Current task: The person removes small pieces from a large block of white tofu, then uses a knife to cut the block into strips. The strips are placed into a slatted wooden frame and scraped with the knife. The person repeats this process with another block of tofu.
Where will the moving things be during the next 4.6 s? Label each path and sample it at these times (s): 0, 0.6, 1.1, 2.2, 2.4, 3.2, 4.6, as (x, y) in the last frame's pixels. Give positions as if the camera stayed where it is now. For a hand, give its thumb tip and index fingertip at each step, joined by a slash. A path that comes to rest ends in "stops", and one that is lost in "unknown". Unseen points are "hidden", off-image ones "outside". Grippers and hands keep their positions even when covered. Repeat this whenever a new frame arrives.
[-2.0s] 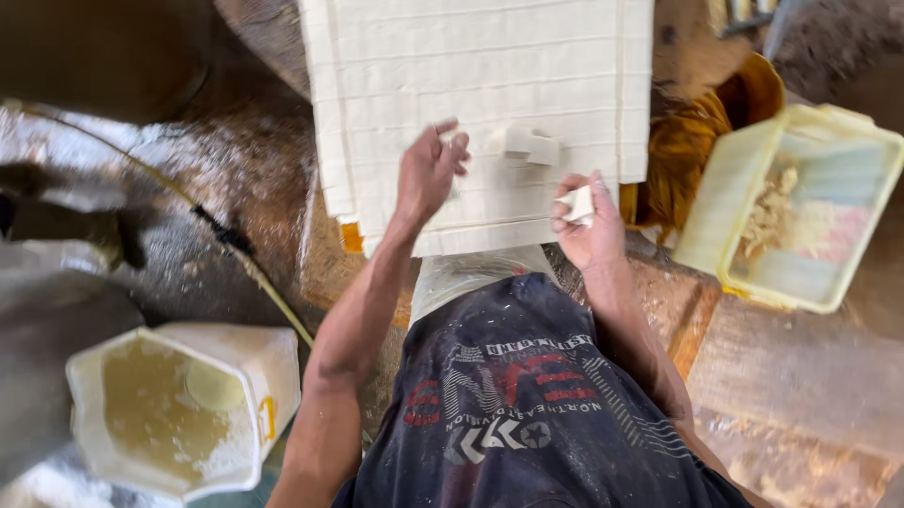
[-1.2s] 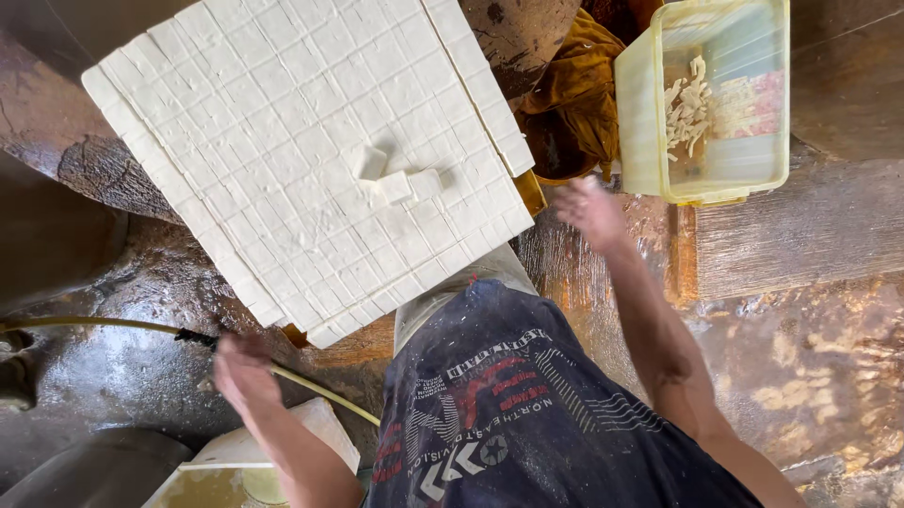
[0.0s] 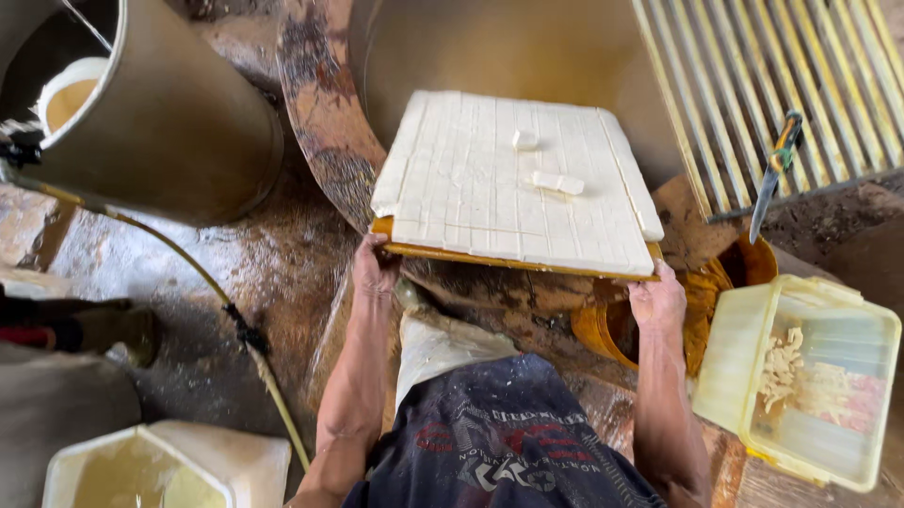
white tofu slab cut into squares: (516, 181) (495, 117) (499, 21) (467, 177) hidden hidden hidden
yellow wooden board: (516, 254) (502, 155) (514, 70) (383, 293) (375, 413) outside outside
left hand: (383, 229)/(387, 214) (392, 109)/(396, 107) (420, 11)/(422, 21) outside/(246, 470) outside outside outside
right hand: (664, 254)/(652, 244) (617, 163)/(610, 161) (609, 78)/(598, 95) (624, 283)/(601, 267) (534, 281)/(516, 279) outside outside

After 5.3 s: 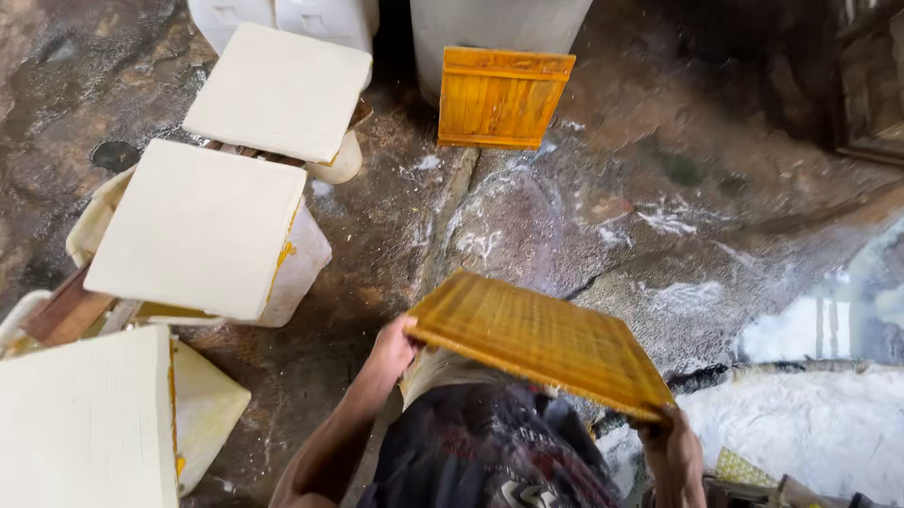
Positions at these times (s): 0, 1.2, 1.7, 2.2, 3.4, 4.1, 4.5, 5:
yellow wooden board: (537, 343) (511, 76) hidden hidden hidden hidden hidden hidden
large white tofu slab: hidden outside outside outside (462, 214) outside outside outside
left hand: (414, 315)/(424, 313) (432, 49)/(434, 55) outside outside (499, 304)/(501, 340) outside outside outside
right hand: (668, 400)/(649, 397) (606, 71)/(596, 79) outside outside (418, 127)/(414, 127) (236, 487)/(235, 463) outside outside

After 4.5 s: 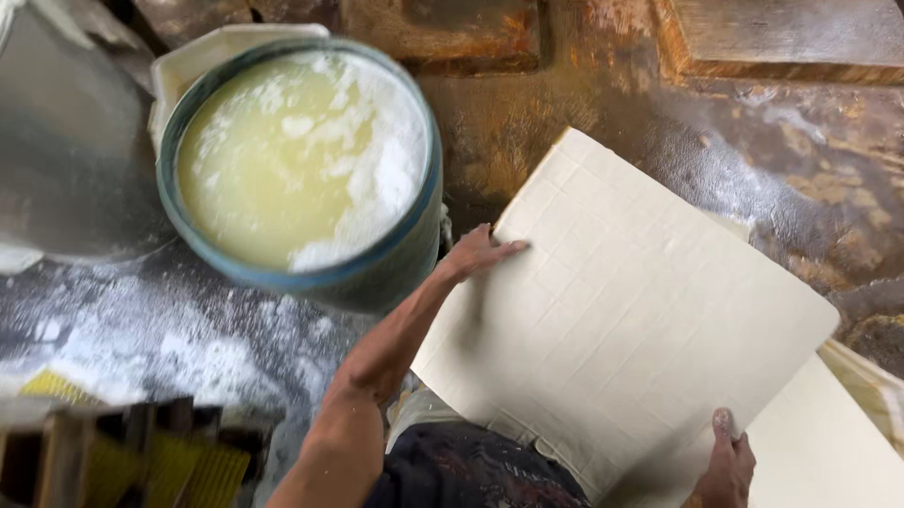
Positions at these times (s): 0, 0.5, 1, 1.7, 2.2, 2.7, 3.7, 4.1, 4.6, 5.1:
large white tofu slab: (621, 325) (624, 138) outside outside outside outside outside stops
left hand: (526, 249)/(488, 235) (547, 58)/(521, 75) outside outside outside outside outside outside outside outside
right hand: (721, 408)/(712, 419) (720, 189)/(726, 208) outside/(660, 22) outside outside outside outside outside outside outside

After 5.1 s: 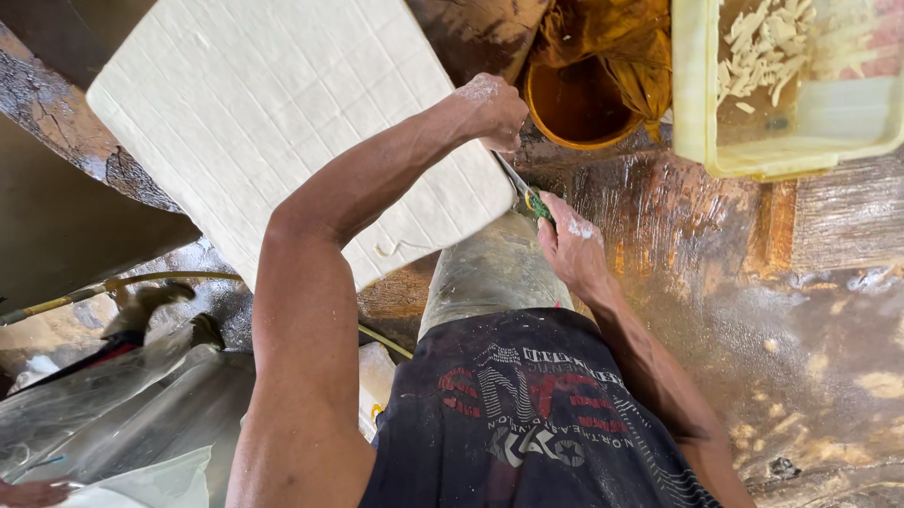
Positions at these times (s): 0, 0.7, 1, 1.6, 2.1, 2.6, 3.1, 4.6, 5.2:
green-handled knife: (525, 193) (785, 160) (657, 174) (344, 303) (426, 254) (537, 183) outside (214, 159) (314, 291)
left hand: (504, 140)/(494, 134) (740, 176)/(773, 130) (496, 236)/(500, 221) (297, 297)/(299, 291) (348, 269)/(360, 263) (441, 217)/(456, 213) (802, 77)/(795, 47) (138, 82)/(157, 84) (250, 225)/(266, 230)
right hand: (542, 222)/(545, 194) (750, 194)/(754, 182) (643, 209)/(641, 195) (371, 304)/(360, 291) (453, 253)/(443, 238) (580, 182)/(568, 165) outside (227, 194)/(249, 190) (322, 322)/(338, 314)

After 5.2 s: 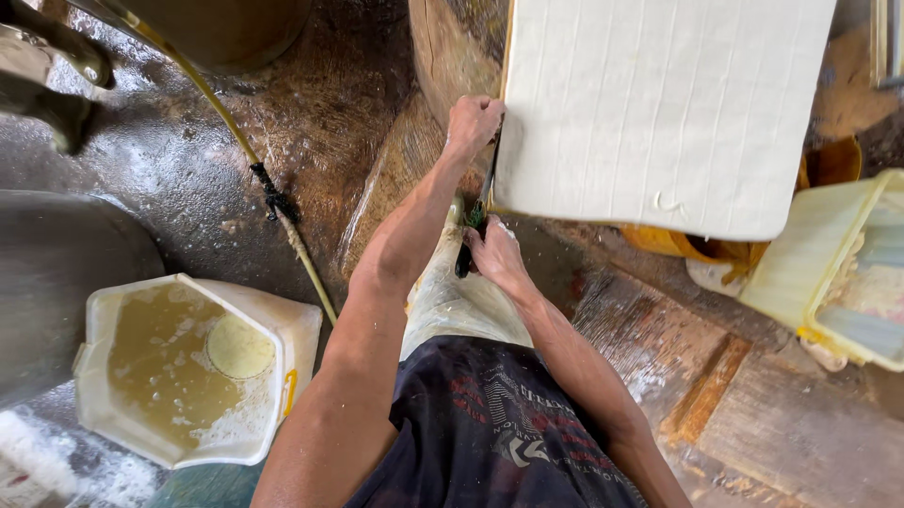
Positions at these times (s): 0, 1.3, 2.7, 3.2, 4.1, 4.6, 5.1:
green-handled knife: (483, 198) (841, 93) outside outside outside (893, 339) outside
slatted cutting frame: (887, 42) (887, 42) (887, 42) (887, 42) (887, 42) outside outside
left hand: (503, 98)/(499, 114) outside outside outside outside outside outside
right hand: (468, 230)/(479, 235) (834, 136)/(850, 107) outside outside outside (897, 336)/outside outside

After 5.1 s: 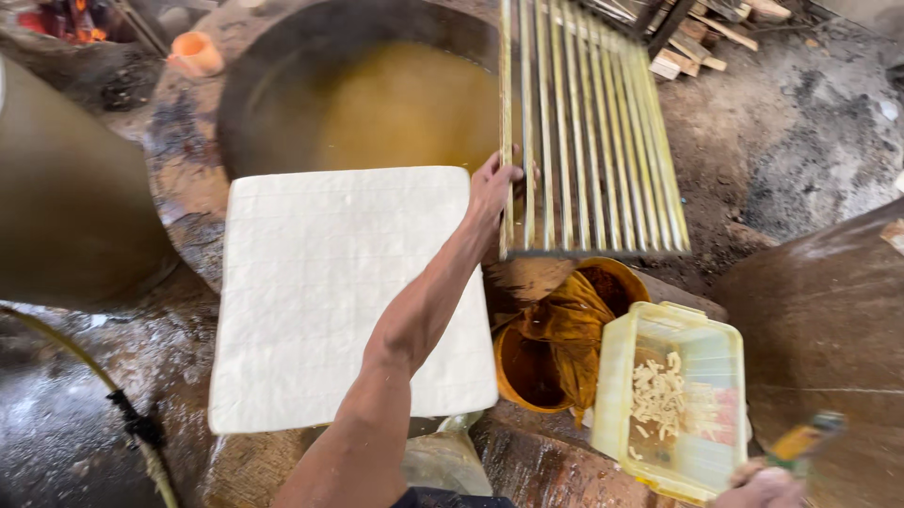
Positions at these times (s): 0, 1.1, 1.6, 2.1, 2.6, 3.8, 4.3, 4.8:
green-handled knife: (798, 443) (506, 322) (499, 321) (522, 284) (466, 188) (479, 249) (492, 283) (478, 366)
slatted cutting frame: (586, 134) (365, 282) (365, 286) (368, 289) stops
left hand: (518, 171)/(520, 144) (217, 302)/(225, 302) (233, 303)/(239, 305) (239, 306)/(244, 304) (244, 312)/(238, 298) (254, 318)/(242, 298) stops
right hand: (766, 447)/(770, 450) (501, 338)/(514, 341) (494, 331)/(509, 324) (500, 267)/(504, 256) (451, 175)/(448, 169) (465, 234)/(469, 229) (467, 262)/(470, 271) (464, 333)/(471, 352)

